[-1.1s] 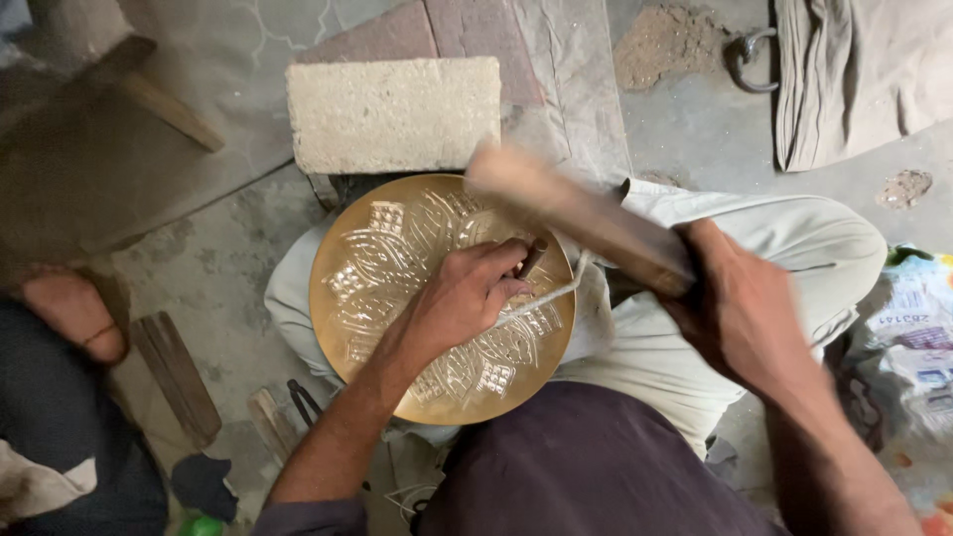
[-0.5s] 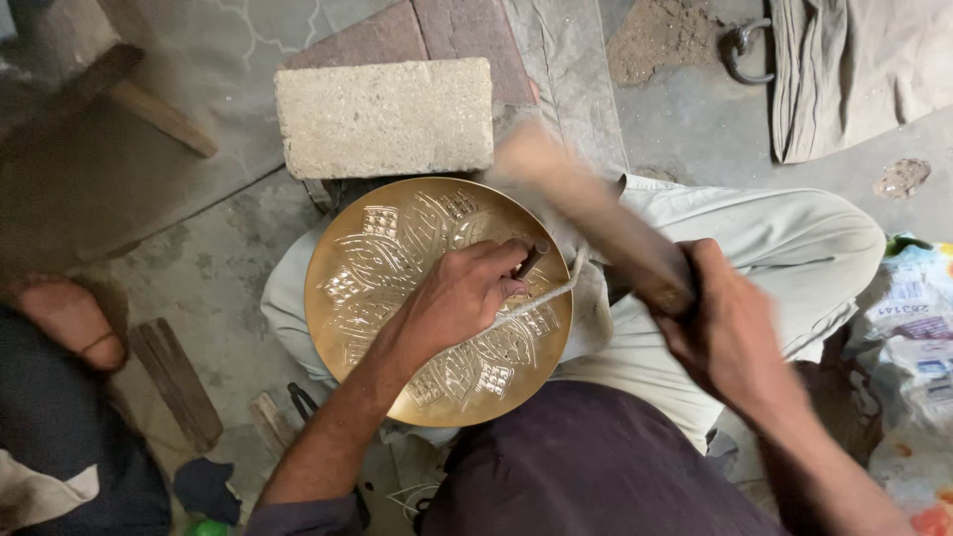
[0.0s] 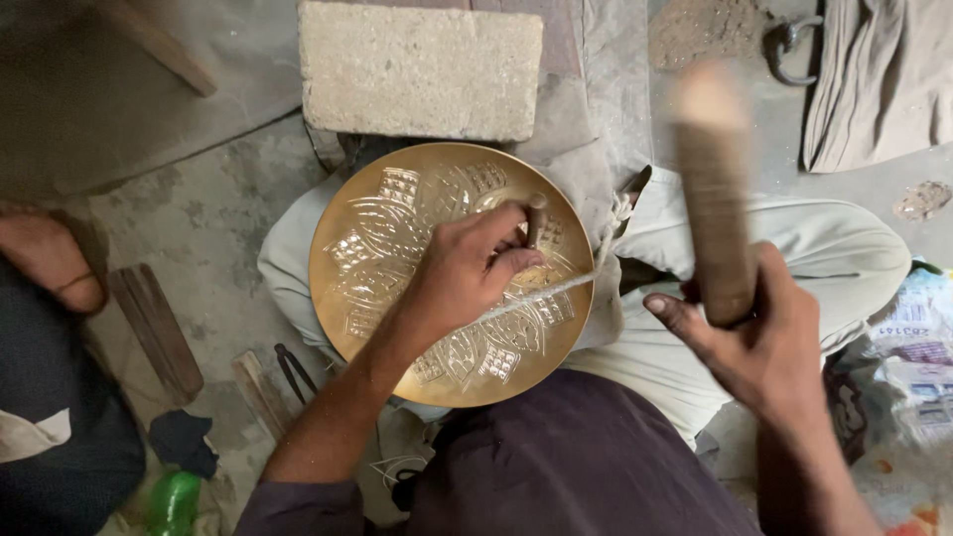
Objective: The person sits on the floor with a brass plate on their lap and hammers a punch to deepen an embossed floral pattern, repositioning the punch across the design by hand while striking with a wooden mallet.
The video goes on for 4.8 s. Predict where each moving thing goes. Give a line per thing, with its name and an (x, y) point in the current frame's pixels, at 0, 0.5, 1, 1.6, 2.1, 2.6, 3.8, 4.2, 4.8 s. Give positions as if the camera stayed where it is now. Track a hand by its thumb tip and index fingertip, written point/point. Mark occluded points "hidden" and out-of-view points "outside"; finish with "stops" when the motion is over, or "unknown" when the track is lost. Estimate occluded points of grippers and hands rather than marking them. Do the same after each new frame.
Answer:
wooden mallet stick: (718, 201) (701, 192) (698, 191) (705, 217) (787, 196) (720, 258) (719, 310) (725, 328) (697, 284)
metal punch: (533, 226) (535, 245) (547, 238) (548, 246) (561, 247) (568, 252) (580, 268) stops
left hand: (540, 257)/(531, 232) (537, 262)/(538, 224) (537, 268)/(540, 235) (534, 267)/(551, 229) (535, 273)/(558, 237) (533, 271)/(565, 242) (540, 270)/(569, 265) (543, 275)/(585, 262) (544, 263)/(588, 254)
right hand: (677, 306)/(717, 263) (731, 207)/(720, 153) (720, 238)/(719, 190) (724, 237)/(730, 202) (719, 267)/(734, 248) (705, 293)/(728, 250) (684, 326)/(713, 284) (682, 338)/(719, 302) (720, 333)/(736, 295)

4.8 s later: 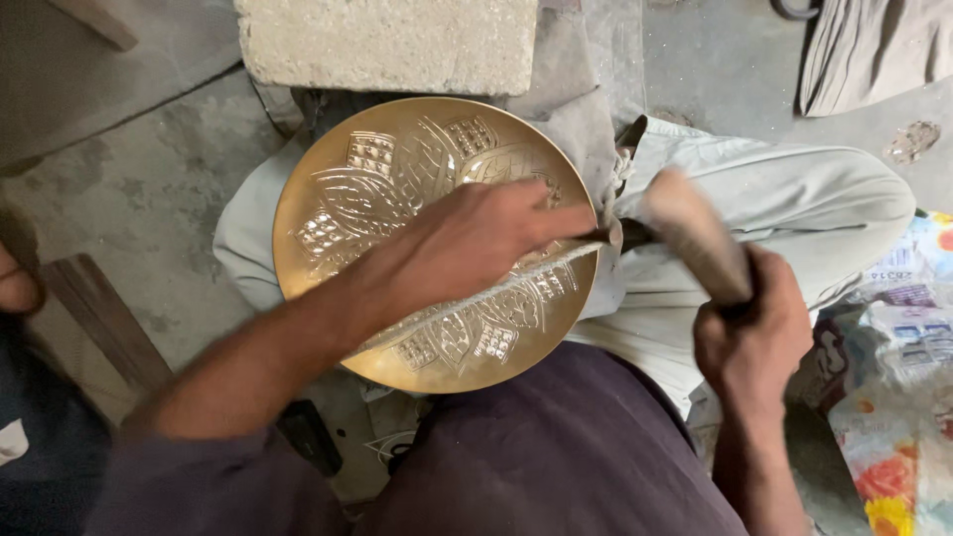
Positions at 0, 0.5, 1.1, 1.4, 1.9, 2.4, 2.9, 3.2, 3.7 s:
wooden mallet stick: (704, 243) (815, 130) (817, 32) (797, 42) (789, 75) (689, 129) (728, 145) (705, 204) (783, 198)
metal punch: (593, 234) (513, 175) (519, 181) (519, 181) (523, 189) (525, 192) (533, 195) (530, 210) (540, 204)
left hand: (547, 231)/(596, 218) (528, 212)/(513, 172) (532, 210)/(515, 182) (531, 211)/(516, 181) (531, 218)/(522, 185) (527, 220)/(529, 178) (531, 228)/(539, 180) (526, 227)/(540, 184) (518, 229)/(537, 188)
right hand: (728, 293)/(748, 253) (766, 238)/(831, 154) (772, 138)/(821, 1) (782, 150)/(784, 53) (776, 171)/(762, 69) (737, 183)/(737, 117) (739, 193)/(762, 119) (750, 210)/(742, 158) (711, 229)/(778, 150)

